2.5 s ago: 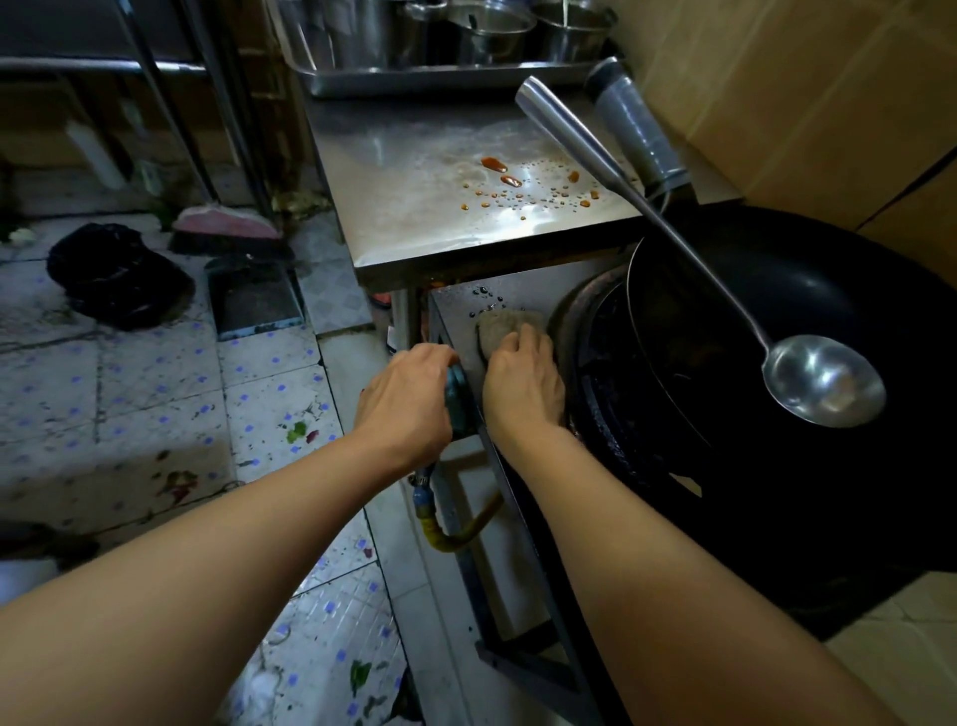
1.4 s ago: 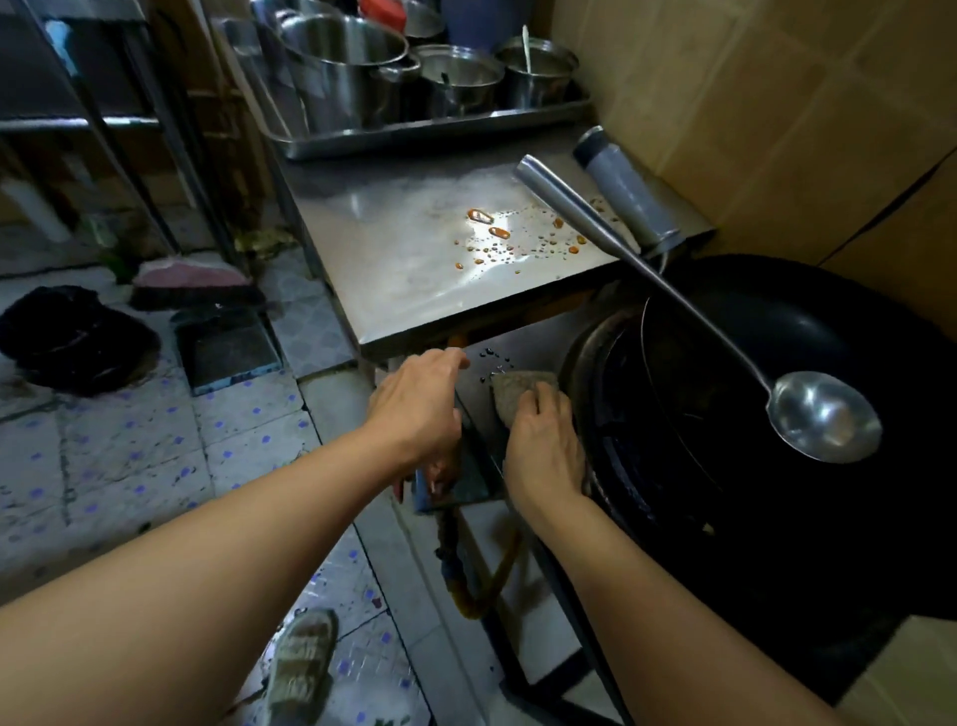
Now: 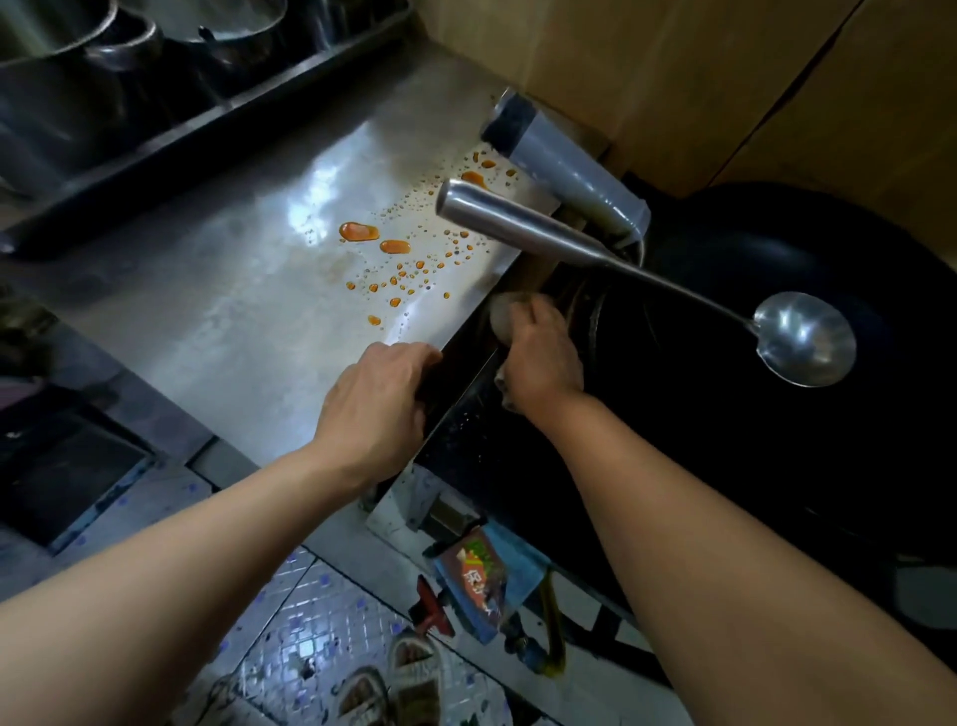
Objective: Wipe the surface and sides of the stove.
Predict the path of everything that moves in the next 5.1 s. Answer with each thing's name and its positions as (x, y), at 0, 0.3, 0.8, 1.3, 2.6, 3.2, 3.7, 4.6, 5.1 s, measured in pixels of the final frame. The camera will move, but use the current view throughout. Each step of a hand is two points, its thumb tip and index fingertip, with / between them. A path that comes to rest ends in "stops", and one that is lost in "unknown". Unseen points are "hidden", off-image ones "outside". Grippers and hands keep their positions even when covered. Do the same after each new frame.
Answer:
gray-brown cleaning cloth: (505, 317) (473, 380) (469, 388) (424, 439) (589, 567) (492, 474) (500, 342) (527, 536) (646, 636)
left hand: (401, 397)/(434, 362) (399, 436)/(432, 383) (369, 454)/(396, 399) (367, 470)/(385, 408) (504, 562)/(526, 491) (436, 495)/(457, 445) (402, 433)/(428, 377) (442, 523)/(464, 455) (497, 537)/(534, 457)
right hand: (511, 371)/(514, 305) (496, 432)/(475, 359) (501, 423)/(471, 366) (418, 463)/(410, 424) (607, 658)/(579, 620) (523, 508)/(491, 451) (506, 379)/(500, 315) (539, 580)/(517, 554) (677, 646)/(624, 599)

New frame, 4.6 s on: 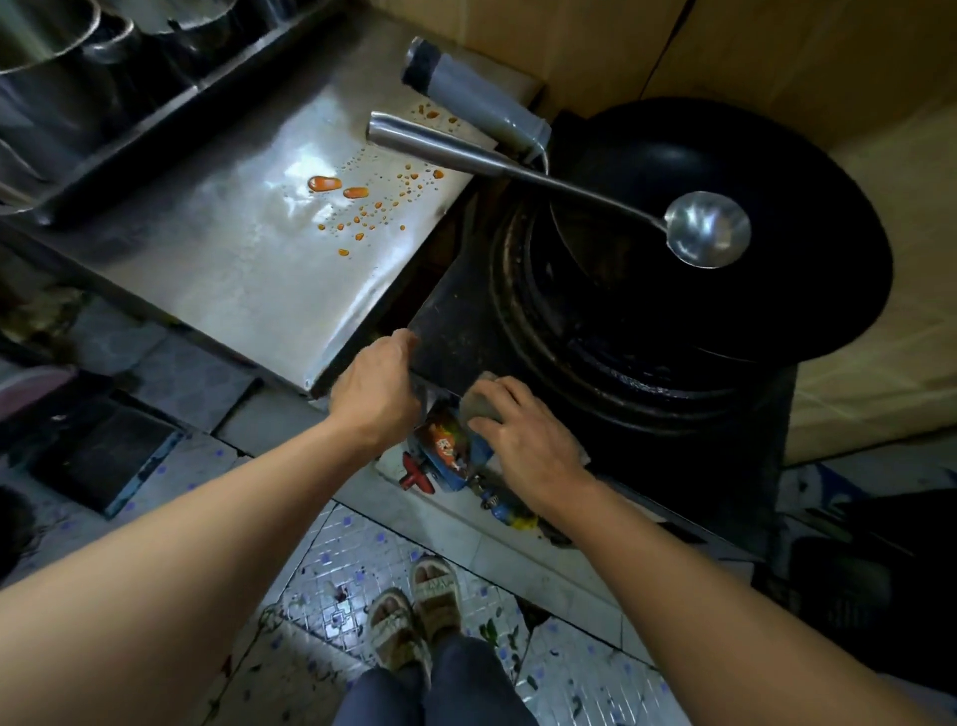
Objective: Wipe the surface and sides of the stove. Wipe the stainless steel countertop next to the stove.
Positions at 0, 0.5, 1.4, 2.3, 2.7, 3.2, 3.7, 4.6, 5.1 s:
gray-brown cleaning cloth: (478, 404) (565, 452) (278, 258) (191, 130) (214, 115) (315, 156) (305, 159) (353, 205) (424, 167)
left hand: (404, 390)/(418, 341) (443, 389)/(468, 331) (182, 325)/(179, 273) (99, 158)/(114, 122) (124, 103)/(159, 76) (221, 136)/(254, 111) (247, 145)/(279, 120) (276, 176)/(307, 154) (298, 139)/(326, 122)
right hand: (489, 433)/(473, 420) (585, 453)/(549, 431) (324, 266)/(270, 237) (208, 140)/(184, 113) (222, 126)/(234, 89) (324, 164)/(343, 133) (295, 200)/(319, 157) (331, 233)/(358, 193) (404, 190)/(438, 154)

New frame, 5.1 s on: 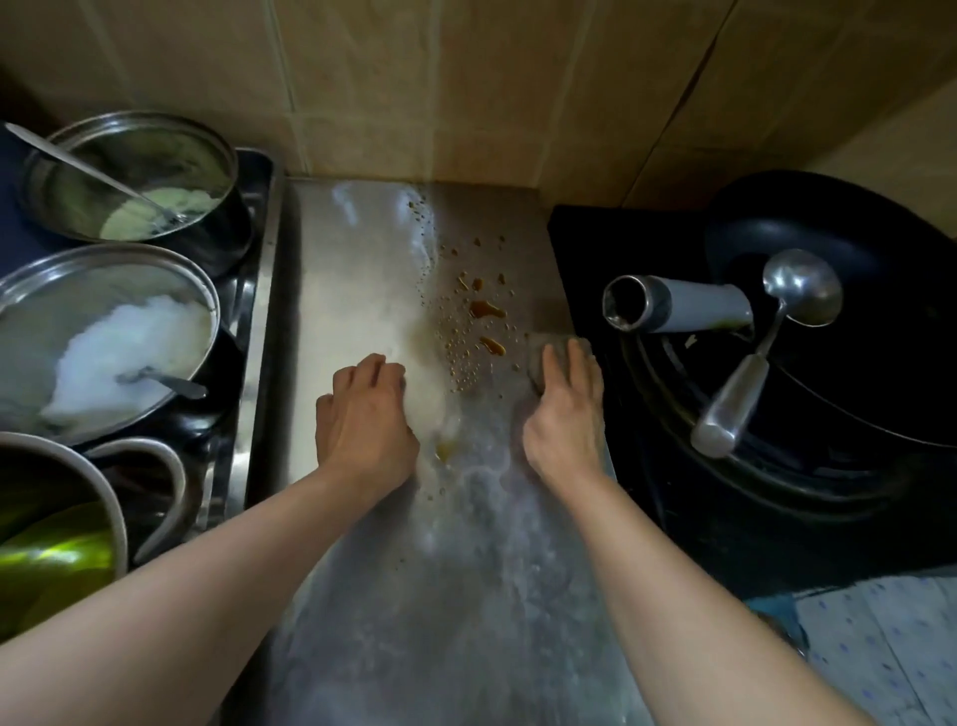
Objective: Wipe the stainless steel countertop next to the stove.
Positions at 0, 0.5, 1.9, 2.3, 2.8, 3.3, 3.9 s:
gray-brown cleaning cloth: (552, 361) (484, 365) (413, 337) (454, 297) (434, 272) (429, 238) (423, 201)
left hand: (387, 408)/(396, 363) (363, 419)/(370, 388) (365, 364)/(365, 336) (385, 314)/(383, 285) (390, 287)/(389, 262) (378, 252)/(373, 228) (370, 263)/(366, 233)
right hand: (546, 398)/(556, 338) (495, 388)/(483, 326) (432, 371)/(407, 326) (466, 326)/(462, 290) (455, 288)/(441, 255) (453, 231)/(458, 201) (437, 214)/(430, 183)

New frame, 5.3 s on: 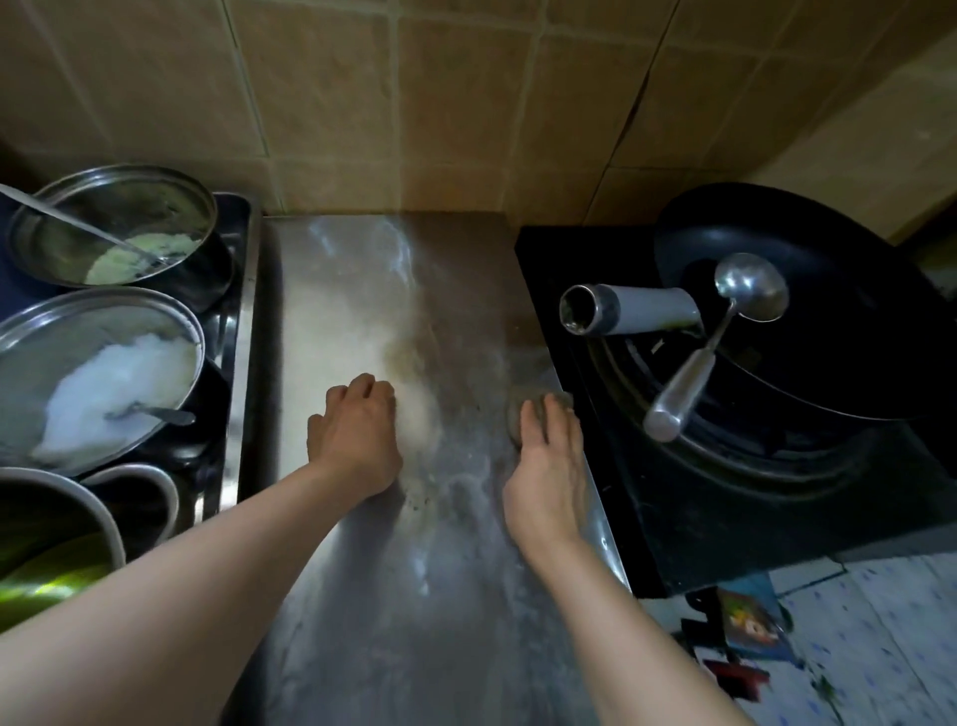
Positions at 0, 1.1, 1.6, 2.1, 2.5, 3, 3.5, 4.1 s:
gray-brown cleaning cloth: (531, 416) (475, 400) (392, 429) (423, 437) (392, 421) (379, 404) (412, 412) (446, 375)
left hand: (374, 433)/(386, 396) (423, 399)/(425, 406) (366, 383)/(353, 373) (379, 350)/(401, 376) (308, 340)/(338, 356) (264, 318)/(276, 328) (353, 401)/(363, 380) (395, 370)/(377, 341)
right hand: (523, 452)/(534, 391) (491, 385)/(455, 370) (423, 377)/(440, 335) (428, 384)/(417, 387) (473, 381)/(481, 358) (443, 431)/(446, 365) (460, 390)/(451, 378) (499, 346)/(507, 339)

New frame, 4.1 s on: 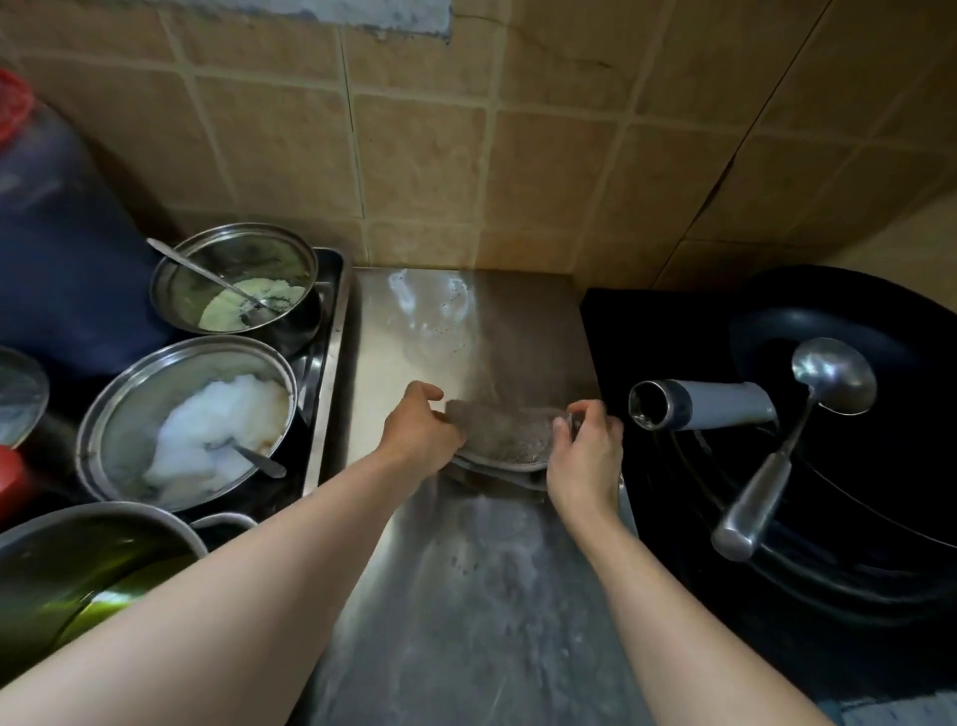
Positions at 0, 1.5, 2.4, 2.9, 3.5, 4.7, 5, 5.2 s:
gray-brown cleaning cloth: (505, 440) (517, 374) (520, 281) (535, 281) (427, 286) (370, 301) (376, 362) (405, 325)
left hand: (458, 430)/(443, 398) (439, 376)/(443, 338) (418, 326)/(413, 304) (416, 327)/(407, 299) (403, 349)/(382, 313) (403, 412)/(360, 368) (413, 432)/(365, 391) (411, 431)/(368, 394)
right hand: (560, 418)/(569, 411) (502, 401)/(516, 362) (506, 301)/(517, 262) (516, 305)/(531, 266) (437, 308)/(428, 272) (385, 327)/(358, 282) (412, 378)/(370, 343) (434, 348)/(408, 317)

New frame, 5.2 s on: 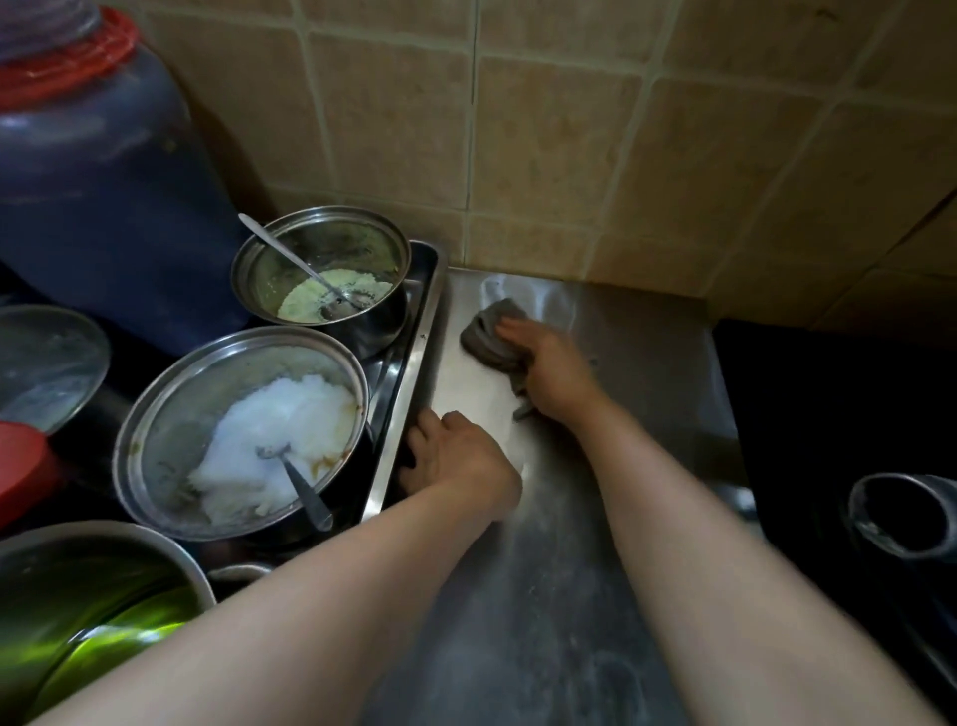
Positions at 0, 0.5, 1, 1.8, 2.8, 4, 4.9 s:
gray-brown cleaning cloth: (496, 338) (562, 409) (672, 446) (690, 475) (480, 485) (437, 636) (691, 690)
left hand: (492, 470)/(445, 415) (518, 505)/(491, 436) (534, 541)/(510, 478) (520, 588)/(494, 519) (470, 637)/(425, 550) outside outside/(551, 725)
right hand: (528, 370)/(500, 329) (596, 456)/(574, 400) (715, 501)/(689, 436) (739, 520)/(712, 448) (525, 527)/(487, 472) (488, 676)/(450, 606) outside/(695, 653)

